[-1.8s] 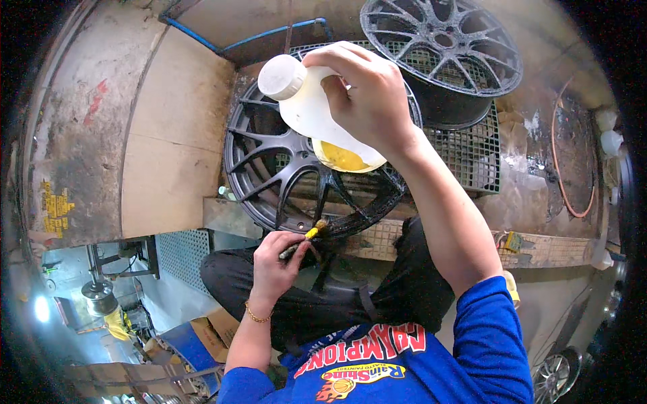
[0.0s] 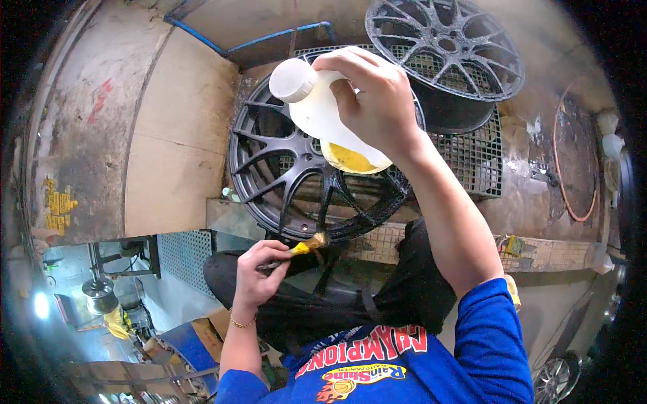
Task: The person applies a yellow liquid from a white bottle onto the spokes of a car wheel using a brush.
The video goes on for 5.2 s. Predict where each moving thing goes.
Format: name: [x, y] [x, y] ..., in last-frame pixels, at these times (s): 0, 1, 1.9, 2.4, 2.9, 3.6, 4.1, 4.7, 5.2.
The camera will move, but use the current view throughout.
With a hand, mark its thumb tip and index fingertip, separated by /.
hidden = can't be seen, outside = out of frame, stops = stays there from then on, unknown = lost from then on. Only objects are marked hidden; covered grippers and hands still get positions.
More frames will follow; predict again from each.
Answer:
white plastic jug with cut-out side: [329, 115] [325, 121] [334, 115] [332, 122] [332, 124] [327, 120] [328, 121] [333, 109] [339, 102]
yellow-handled paintbrush: [295, 250] [308, 169] [321, 145] [320, 153] [323, 158] [336, 186] [294, 182] [291, 186] [308, 164]
left hand: [287, 262]/[287, 255] [270, 157]/[280, 153] [292, 191]/[288, 183] [320, 203]/[312, 196] [309, 162]/[284, 144] [339, 198]/[339, 185] [274, 177]/[276, 178] [278, 181]/[279, 182] [310, 165]/[306, 160]
right hand: [336, 81]/[318, 66] [334, 87]/[318, 72] [345, 89]/[328, 73] [343, 91]/[325, 74] [345, 94]/[326, 79] [338, 90]/[321, 74] [339, 89]/[323, 73] [345, 79]/[328, 63] [352, 71]/[339, 56]

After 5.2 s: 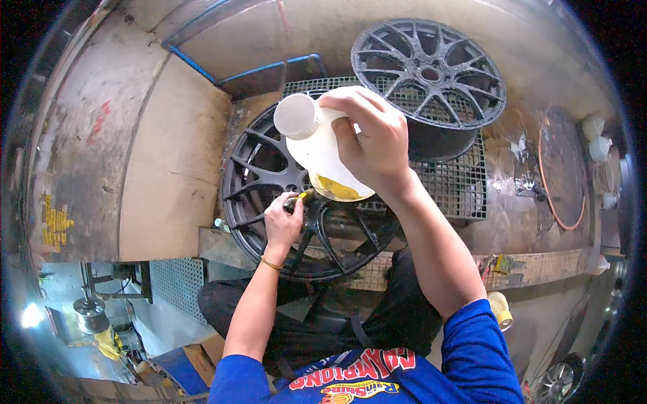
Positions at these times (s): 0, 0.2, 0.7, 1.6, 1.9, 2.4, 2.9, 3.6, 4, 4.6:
yellow-handled paintbrush: [298, 199] [310, 200] [305, 239] [312, 213] [338, 246] [339, 254] [338, 249] [313, 230] [314, 213] [284, 208]
left hand: [300, 199]/[296, 194] [311, 202]/[307, 195] [301, 248]/[304, 238] [313, 221]/[311, 211] [335, 254]/[334, 242] [338, 259]/[337, 250] [337, 252]/[336, 246] [311, 236]/[311, 225] [312, 220]/[314, 209] [276, 216]/[276, 203]

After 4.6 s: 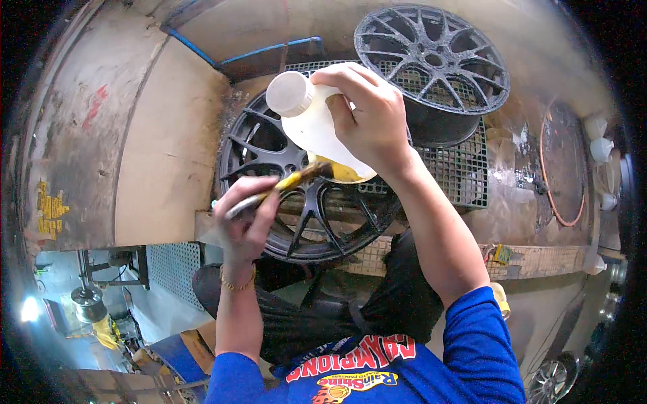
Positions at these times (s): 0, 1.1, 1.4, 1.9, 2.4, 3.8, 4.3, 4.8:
yellow-handled paintbrush: [282, 186] [341, 249] [353, 257] [349, 264] [347, 266] [327, 269] [324, 262] [319, 250]
left hand: [273, 194]/[273, 180] [339, 251]/[335, 247] [356, 268]/[355, 257] [347, 283]/[354, 268] [344, 288]/[351, 272] [317, 296]/[326, 275] [316, 282]/[324, 269] [316, 253]/[317, 246]

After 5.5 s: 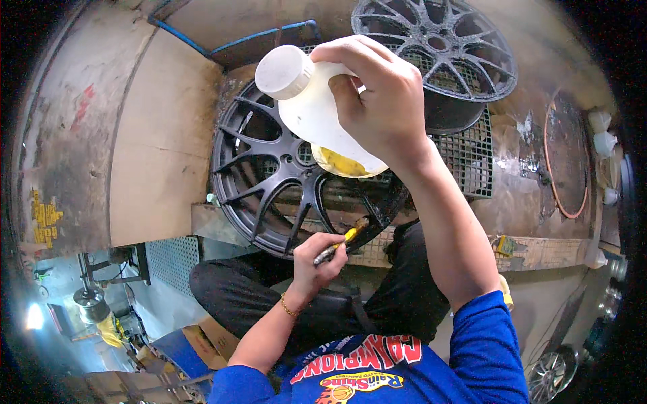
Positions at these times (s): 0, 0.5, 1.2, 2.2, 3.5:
white plastic jug with cut-out side: [319, 113] [323, 112] [328, 111] [343, 100] [331, 108]
yellow-handled paintbrush: [344, 240] [293, 209] [287, 177] [329, 206] [315, 267]
left hand: [340, 245]/[339, 239] [287, 210]/[287, 207] [278, 177]/[280, 172] [326, 208]/[327, 204] [309, 284]/[315, 274]

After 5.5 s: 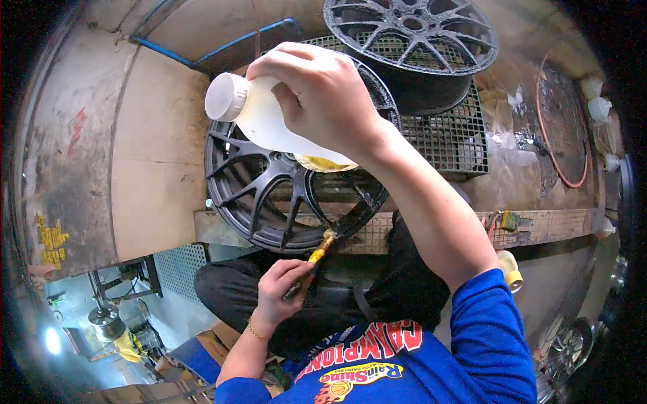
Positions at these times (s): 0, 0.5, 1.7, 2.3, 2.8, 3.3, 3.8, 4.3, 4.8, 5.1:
white plastic jug with cut-out side: [275, 121] [277, 119] [285, 107] [286, 112] [286, 117] [284, 119] [281, 123] [269, 144] stops
yellow-handled paintbrush: [313, 261] [306, 249] [309, 184] [314, 241] [340, 252] [348, 251] [295, 274] [293, 191] [269, 238] [297, 262]
left hand: [305, 275]/[306, 265] [301, 268]/[303, 255] [310, 197]/[308, 185] [315, 246]/[314, 236] [343, 263]/[344, 254] [347, 275]/[352, 258] [294, 285]/[293, 278] [294, 196]/[289, 185] [257, 246]/[261, 240] [295, 270]/[292, 262]
right hand: [279, 90]/[259, 78] [281, 81]/[259, 72] [295, 73]/[271, 61] [292, 73]/[272, 61] [289, 75]/[268, 65] [287, 77]/[265, 67] [286, 83]/[262, 72] [271, 103]/[248, 95] stops

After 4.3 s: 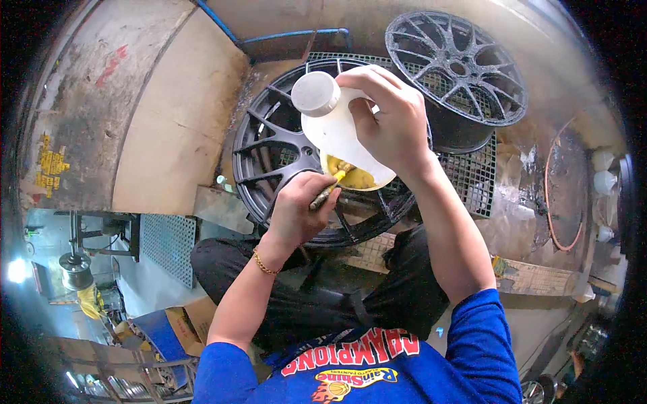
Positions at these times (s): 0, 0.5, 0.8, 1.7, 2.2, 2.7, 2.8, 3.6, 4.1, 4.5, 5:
white plastic jug with cut-out side: [342, 131] [344, 130] [341, 131] [345, 129] [345, 129] [344, 128] [344, 127] [349, 122] stops
yellow-handled paintbrush: [332, 184] [291, 223] [309, 254] [315, 264] [307, 267] [281, 261] [272, 259] [291, 247] [300, 241] [311, 239] [308, 214]
left hand: [332, 189]/[330, 178] [278, 228]/[282, 223] [304, 262]/[303, 254] [310, 277]/[314, 267] [298, 287]/[305, 274] [277, 272]/[276, 263] [268, 269]/[266, 261] [286, 255]/[284, 248] [299, 248]/[297, 239] [308, 241]/[310, 237] [306, 220]/[305, 212]

